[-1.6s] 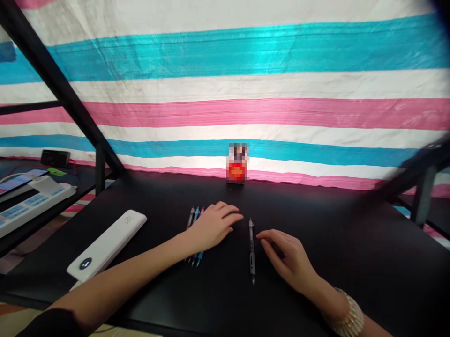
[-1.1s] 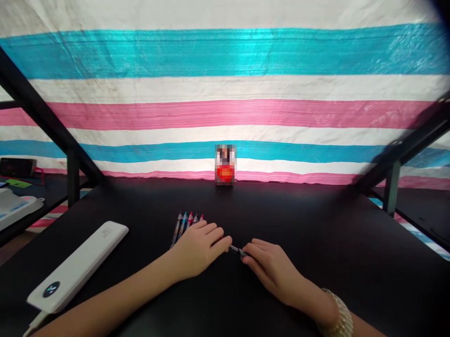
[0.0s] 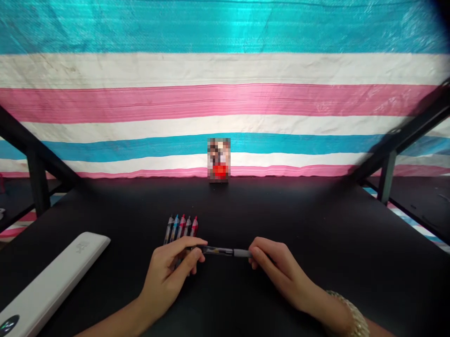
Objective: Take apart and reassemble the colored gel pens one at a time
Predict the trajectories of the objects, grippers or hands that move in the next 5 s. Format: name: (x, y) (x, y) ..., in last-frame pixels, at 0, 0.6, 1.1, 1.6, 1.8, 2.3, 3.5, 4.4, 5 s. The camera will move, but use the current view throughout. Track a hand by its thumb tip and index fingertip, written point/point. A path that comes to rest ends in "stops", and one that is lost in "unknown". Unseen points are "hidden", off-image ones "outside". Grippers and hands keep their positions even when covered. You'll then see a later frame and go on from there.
gray gel pen: (224, 252) (222, 251) (222, 249) (222, 249) (222, 247) (222, 246) (221, 234) (222, 236) (226, 249)
left hand: (199, 250)/(208, 246) (196, 249)/(206, 245) (196, 248)/(205, 244) (196, 247)/(205, 243) (196, 246)/(205, 242) (195, 245)/(204, 241) (184, 233)/(185, 233) (184, 235)/(185, 238) (205, 245)/(201, 248)
right hand: (249, 250)/(254, 267) (248, 242)/(253, 262) (246, 245)/(252, 263) (248, 242)/(253, 263) (248, 244)/(251, 259) (246, 245)/(250, 258) (262, 236)/(268, 239) (265, 238)/(270, 239) (254, 253)/(255, 252)

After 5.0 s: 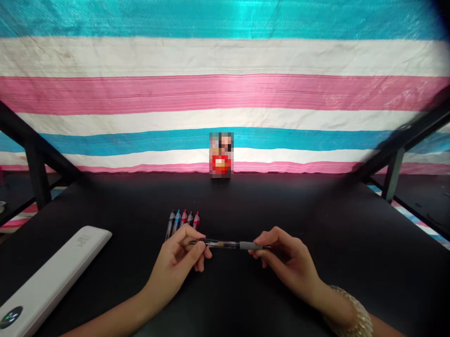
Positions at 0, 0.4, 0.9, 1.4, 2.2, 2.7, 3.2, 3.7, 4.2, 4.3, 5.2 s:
gray gel pen: (228, 245) (230, 248) (227, 242) (226, 243) (226, 247) (227, 248) (226, 246) (227, 247) (228, 248) (228, 248) (214, 237)
left hand: (207, 241)/(203, 244) (205, 245)/(203, 248) (201, 241)/(199, 246) (201, 241)/(199, 244) (201, 241)/(201, 244) (205, 242)/(204, 246) (201, 240)/(201, 243) (207, 241)/(205, 244) (208, 242)/(205, 244) (208, 242)/(204, 243) (200, 226)/(200, 224)
right hand: (257, 249)/(257, 248) (256, 247)/(255, 253) (260, 241)/(258, 240) (259, 244)/(256, 244) (254, 252)/(253, 252) (258, 247)/(259, 261) (252, 251)/(251, 251) (256, 250)/(252, 253) (257, 250)/(255, 257) (257, 250)/(254, 257) (245, 256)/(245, 266)

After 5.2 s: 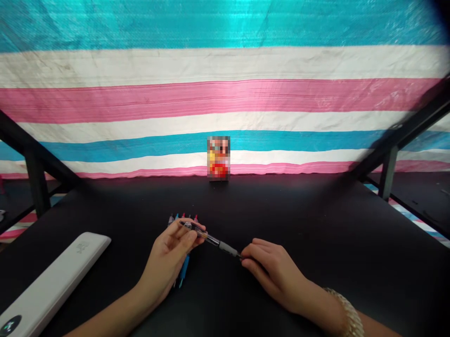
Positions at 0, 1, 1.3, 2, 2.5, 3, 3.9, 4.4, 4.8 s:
gray gel pen: (212, 240) (203, 255) (202, 253) (201, 251) (199, 233) (195, 251) (206, 250) (246, 259) (245, 259)
gray gel pen: (170, 220) (170, 220) (170, 220) (170, 220) (170, 220) (170, 220) (179, 253) (215, 258) (216, 262)
bunch of colored gel pens: (183, 251) (183, 251) (183, 251) (183, 251) (183, 251) (183, 251) (193, 251) (231, 259) (231, 261)
left hand: (198, 229)/(198, 227) (197, 224)/(193, 216) (195, 222)/(193, 212) (194, 223)/(192, 213) (199, 209)/(198, 196) (205, 222)/(209, 214) (202, 291)/(218, 247) (251, 311)/(257, 256) (235, 319)/(248, 259)
right hand: (244, 258)/(244, 268) (246, 259)/(241, 264) (247, 258)/(241, 262) (250, 254)/(243, 258) (251, 249)/(247, 254) (252, 247)/(248, 251) (252, 245)/(248, 250) (245, 207)/(234, 197) (236, 181)/(221, 170)

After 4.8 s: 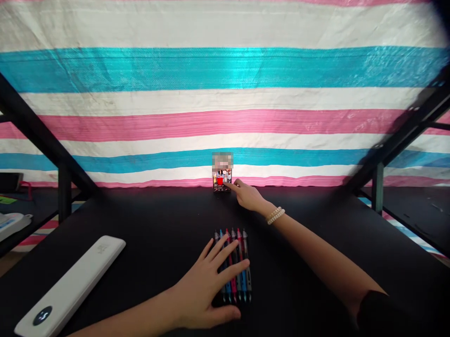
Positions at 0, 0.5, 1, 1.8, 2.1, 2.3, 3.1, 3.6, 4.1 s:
left hand: (238, 319)/(250, 263) (214, 259)/(230, 246) (211, 261)/(230, 258) (211, 262)/(229, 262) (211, 262)/(229, 262) (210, 264)/(230, 263) (210, 261)/(226, 266) (214, 261)/(223, 270) (214, 262)/(223, 271)
right hand: (238, 193)/(225, 182) (243, 197)/(234, 180) (240, 195)/(225, 181) (242, 196)/(228, 178) (241, 196)/(227, 181) (240, 196)/(226, 183) (240, 196)/(227, 183) (247, 207)/(234, 191) (243, 193)/(231, 175)

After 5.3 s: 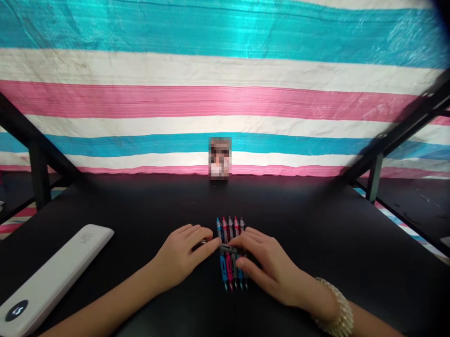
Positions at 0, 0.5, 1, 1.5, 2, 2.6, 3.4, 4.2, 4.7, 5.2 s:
gray gel pen: (219, 246) (218, 254) (223, 238) (225, 239) (221, 229) (223, 231) (225, 235) stops
left hand: (209, 244)/(219, 242) (218, 256)/(212, 265) (204, 241)/(213, 231) (201, 239)/(210, 235) (198, 229)/(207, 230) (199, 230)/(208, 232) (203, 233)/(209, 233) (205, 233)/(208, 230) (206, 236)/(209, 232) (207, 237)/(209, 232)
right hand: (236, 252)/(230, 251) (242, 250)/(233, 252) (250, 237)/(244, 241) (247, 236)/(247, 247) (249, 199)/(234, 188) (242, 184)/(236, 167) (245, 234)/(248, 238) (248, 231)/(251, 244) (249, 228)/(249, 243) (250, 232)/(251, 237)

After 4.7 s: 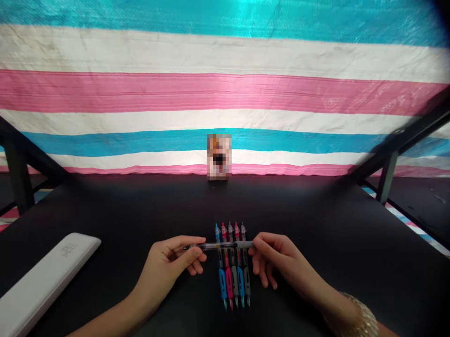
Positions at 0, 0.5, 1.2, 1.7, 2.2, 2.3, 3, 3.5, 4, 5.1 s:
left hand: (202, 247)/(206, 242) (203, 248)/(206, 242) (192, 234)/(194, 236) (185, 233)/(190, 236) (190, 237)/(194, 239) (194, 240)/(198, 242) (201, 246)/(202, 246) (200, 245)/(202, 246) (201, 244)/(203, 247) (203, 251)/(205, 248)
right hand: (251, 239)/(251, 254) (253, 244)/(253, 247) (269, 236)/(273, 239) (274, 234)/(277, 237) (270, 236)/(275, 240) (266, 239)/(269, 243) (253, 257)/(248, 244) (255, 253)/(250, 248) (253, 256)/(252, 259) (251, 257)/(265, 279)

